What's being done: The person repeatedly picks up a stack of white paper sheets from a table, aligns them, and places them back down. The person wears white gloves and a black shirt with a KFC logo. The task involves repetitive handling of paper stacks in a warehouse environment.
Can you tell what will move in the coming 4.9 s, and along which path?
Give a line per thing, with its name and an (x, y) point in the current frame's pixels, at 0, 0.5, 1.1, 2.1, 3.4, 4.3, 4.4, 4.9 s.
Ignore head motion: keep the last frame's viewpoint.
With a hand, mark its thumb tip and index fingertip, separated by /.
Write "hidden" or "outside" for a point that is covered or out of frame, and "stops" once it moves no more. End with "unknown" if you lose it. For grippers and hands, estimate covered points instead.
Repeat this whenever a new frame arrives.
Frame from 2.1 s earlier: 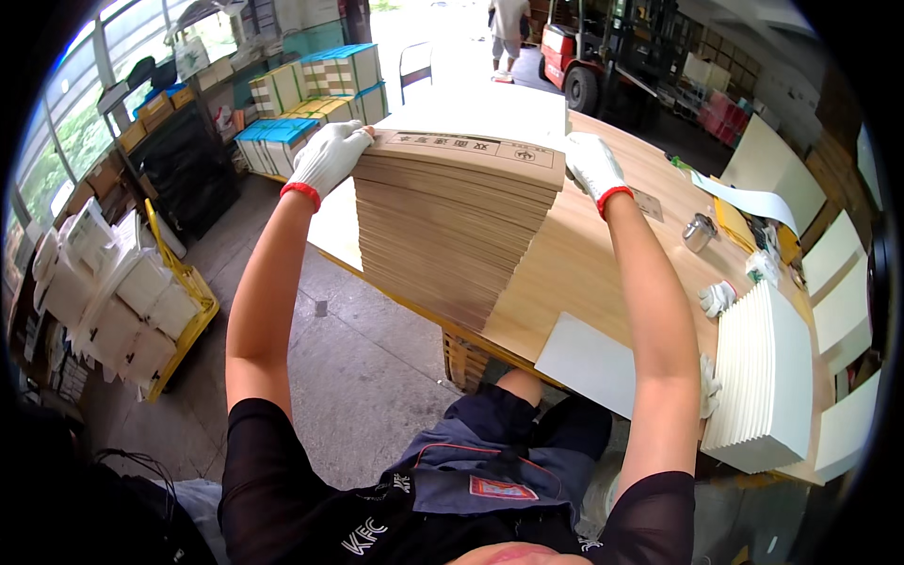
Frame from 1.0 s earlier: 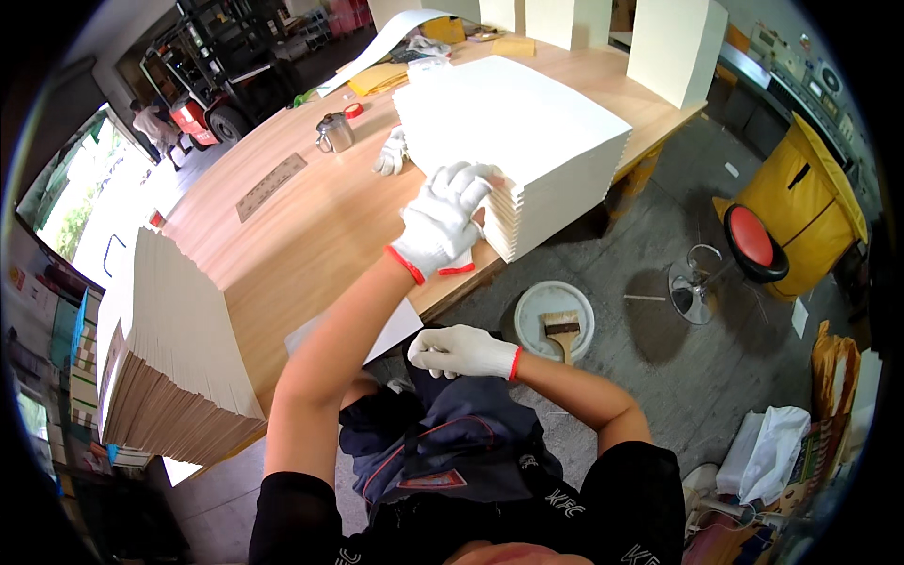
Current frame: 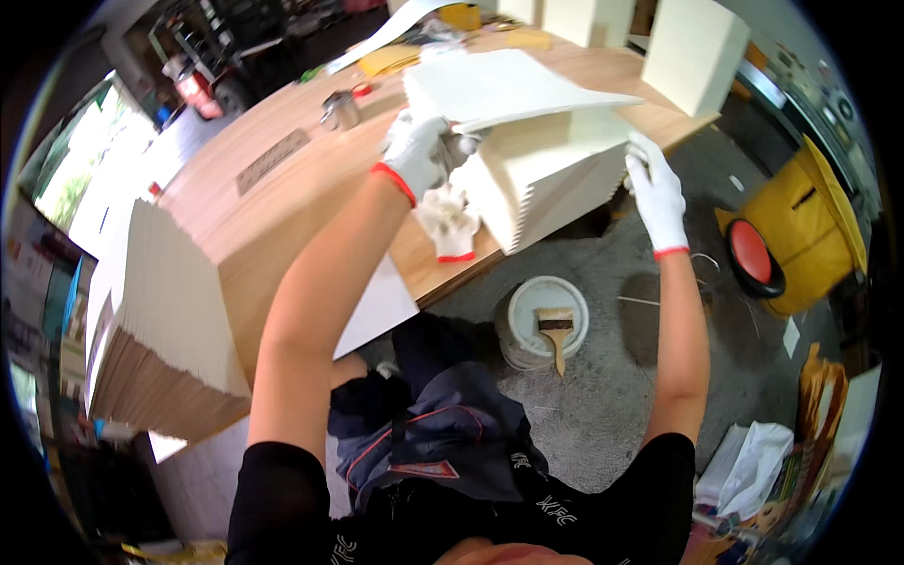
cream sketch pad with brown header: (501, 88) (323, 247) (313, 254) (316, 255) (324, 247) (327, 249) stops
stained white glove with red cuff: (449, 222) (449, 222) (449, 222) (449, 222) (449, 222) (414, 238) (377, 280) (285, 349)
left hand: (452, 118)/(465, 112) (276, 288)/(278, 268) (317, 360)/(284, 328) (317, 360)/(290, 338) (312, 312)/(301, 315) (308, 311)/(374, 289) (313, 310)/(369, 292) (320, 298)/(383, 287)
right hand: (633, 159)/(631, 138) (394, 222)/(392, 231) (408, 294)/(419, 258) (411, 302)/(419, 266) (375, 272)/(396, 263) (431, 233)/(416, 212) (409, 286)/(393, 277) (297, 353)/(276, 341)

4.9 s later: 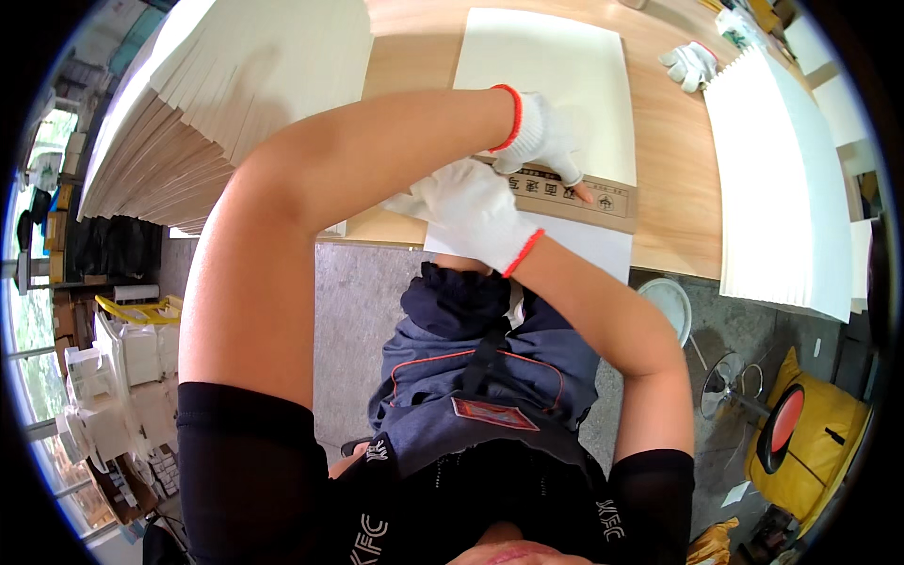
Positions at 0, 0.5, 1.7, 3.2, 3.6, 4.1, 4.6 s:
cream sketch pad with brown header: (545, 107) (536, 99) (525, 68) outside stops
cream sketch pad with brown header: (802, 177) (802, 177) (802, 177) (802, 177) (802, 177) (816, 194) (822, 193)
stained white glove with red cuff: (424, 202) (637, 210) (696, 220) stops
left hand: (501, 159)/(584, 202) (504, 159)/(569, 195) (443, 69)/(443, 67) (470, 190)/(470, 147) (499, 193)/(493, 134) (781, 245)/(780, 238) (809, 236)/(790, 220)
right hand: (426, 205)/(405, 174) (650, 221)/(622, 191) (612, 116)/(591, 108) (558, 170)/(574, 132) (564, 213)/(583, 159) (603, 322)/(624, 278) (736, 348)/(759, 330)

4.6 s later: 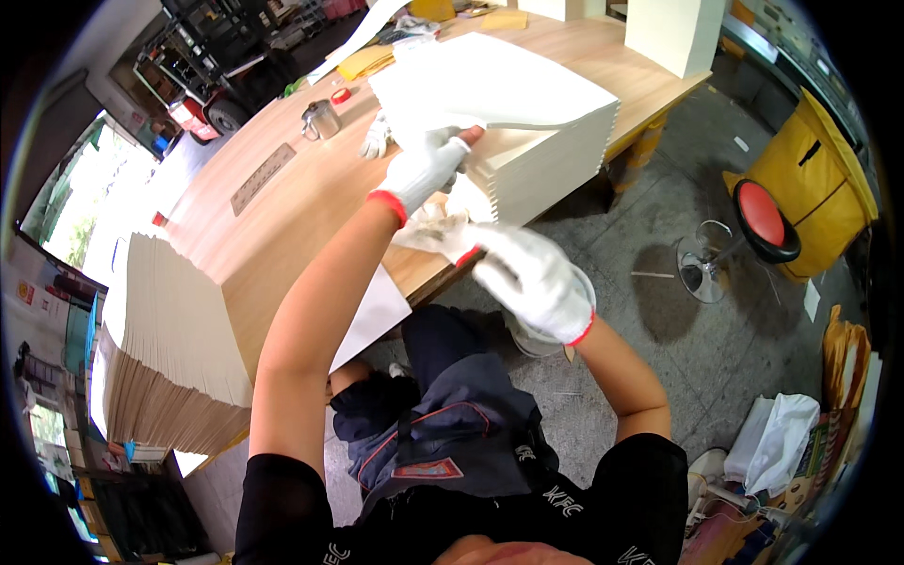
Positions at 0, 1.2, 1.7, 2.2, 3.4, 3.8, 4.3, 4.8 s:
cream sketch pad with brown header: (494, 85) (315, 259) (324, 263) (325, 262) (326, 257) (324, 261) stops
left hand: (467, 135)/(468, 143) (277, 322)/(275, 308) (328, 376)/(288, 349) (327, 377)/(288, 347) (328, 372)/(293, 350) (343, 378)/(317, 337) (317, 335)/(305, 333) (313, 334)/(321, 298)
right hand: (480, 268)/(473, 237) (377, 247)/(388, 259) (396, 301)/(405, 259) (393, 307)/(399, 259) (398, 306)/(401, 255) (402, 298)/(404, 246) (359, 284)/(373, 270) (358, 283)/(374, 269)

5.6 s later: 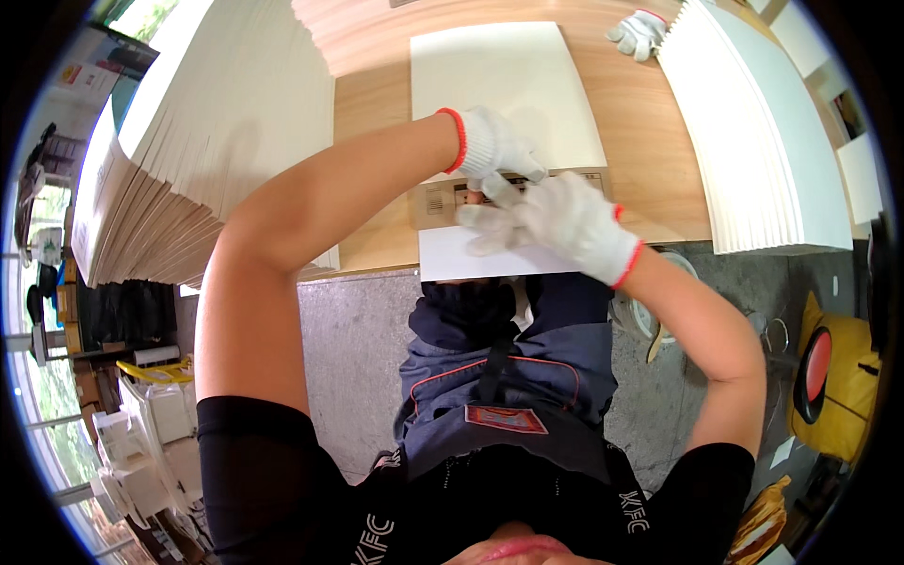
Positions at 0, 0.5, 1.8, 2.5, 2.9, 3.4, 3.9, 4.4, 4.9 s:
cream sketch pad with brown header: (501, 113) (505, 105) (497, 91) outside (123, 91) (150, 99) (144, 70) stops
cream sketch pad with brown header: (784, 120) (784, 120) (784, 120) (784, 120) (784, 120) (784, 120) (784, 120) (802, 143) (798, 136)
stained white glove with red cuff: (506, 219) (405, 226) (671, 190) stops
left hand: (469, 191)/(547, 190) (469, 182)/(548, 196) (416, 158)/(429, 160) (89, 258)/(80, 199) (76, 223)/(92, 215) (104, 220)/(106, 213) (620, 210)/(708, 167) (732, 189)/(769, 194) (778, 122)/(766, 132)
right hand: (496, 235)/(477, 203) (415, 245)/(395, 205) (601, 107)/(596, 112) outside outside/(217, 1) (206, 25)/(258, 15) (509, 256)/(519, 248) (623, 296)/(608, 288) (777, 248)/(799, 221)

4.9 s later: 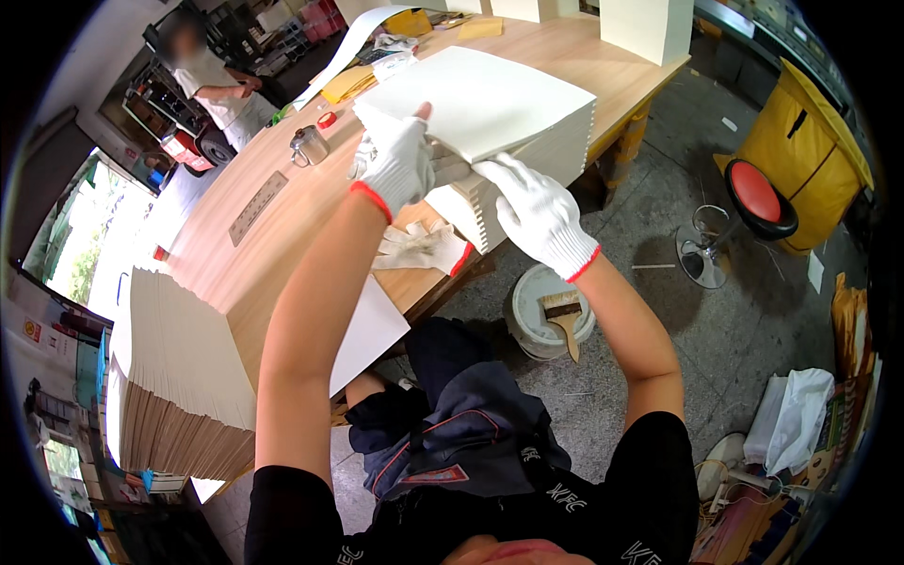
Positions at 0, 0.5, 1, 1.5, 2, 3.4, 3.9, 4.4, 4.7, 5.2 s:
cream sketch pad with brown header: (477, 99) (448, 95) (292, 295) (290, 301) (289, 300) (286, 301) (285, 301) (287, 296) (295, 291) (298, 291)
left hand: (436, 123)/(444, 135) (391, 146)/(407, 144) (275, 345)/(277, 328) (331, 395)/(294, 372) (331, 394)/(299, 375) (341, 397)/(314, 362) (337, 391)/(330, 374) (310, 355)/(307, 356) (312, 347)/(306, 352) (313, 348)/(357, 316)
right hand: (503, 199)/(488, 164) (600, 107)/(591, 97) (371, 267)/(386, 277) (399, 314)/(399, 276) (398, 320)/(402, 282) (399, 317)/(401, 279) (395, 307)/(398, 273) (361, 308)/(368, 284) (361, 299)/(378, 283) (358, 301)/(372, 288)

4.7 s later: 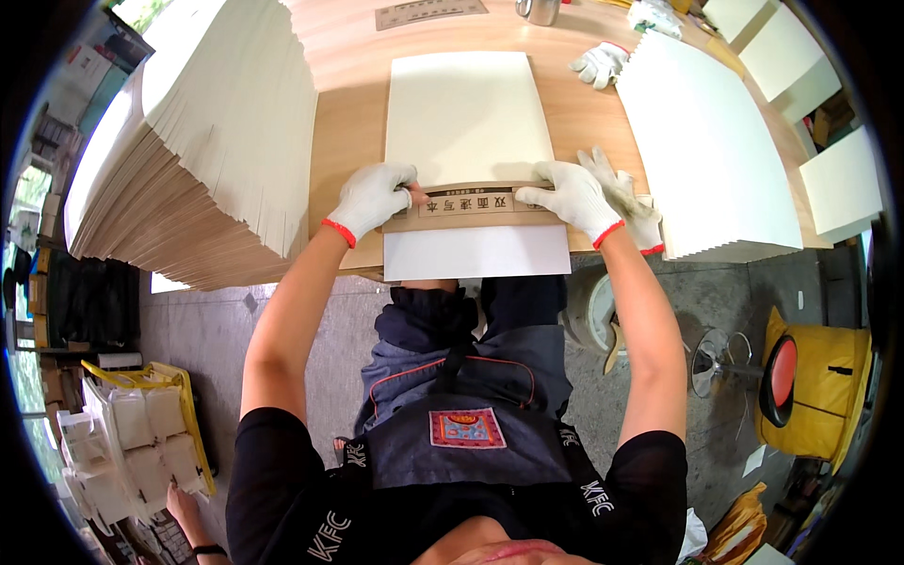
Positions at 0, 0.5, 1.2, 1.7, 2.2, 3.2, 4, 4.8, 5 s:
cream sketch pad with brown header: (469, 133) (468, 135) (465, 134) (465, 131) (465, 129) (464, 105) (159, 81) (115, 124) (100, 145)
stained white glove with red cuff: (626, 199) (626, 199) (395, 225) (501, 218) (636, 218) (636, 218) hidden hidden hidden
left hand: (420, 197)/(406, 198) (421, 199)/(495, 202) (446, 198)/(498, 195) (433, 191)/(501, 202) (446, 244)/(450, 228) (401, 157)/(380, 134) (94, 188)/(106, 183) (78, 191)/(89, 168) (94, 212)/(76, 194)
right hand: (520, 193)/(541, 189) (514, 192)/(531, 189) (397, 243)/(388, 214) (523, 226)/(504, 201) (562, 217)/(542, 195) (545, 135)/(532, 129) (259, 21)/(279, 29) (131, 118)/(134, 127) (119, 140)/(128, 139)

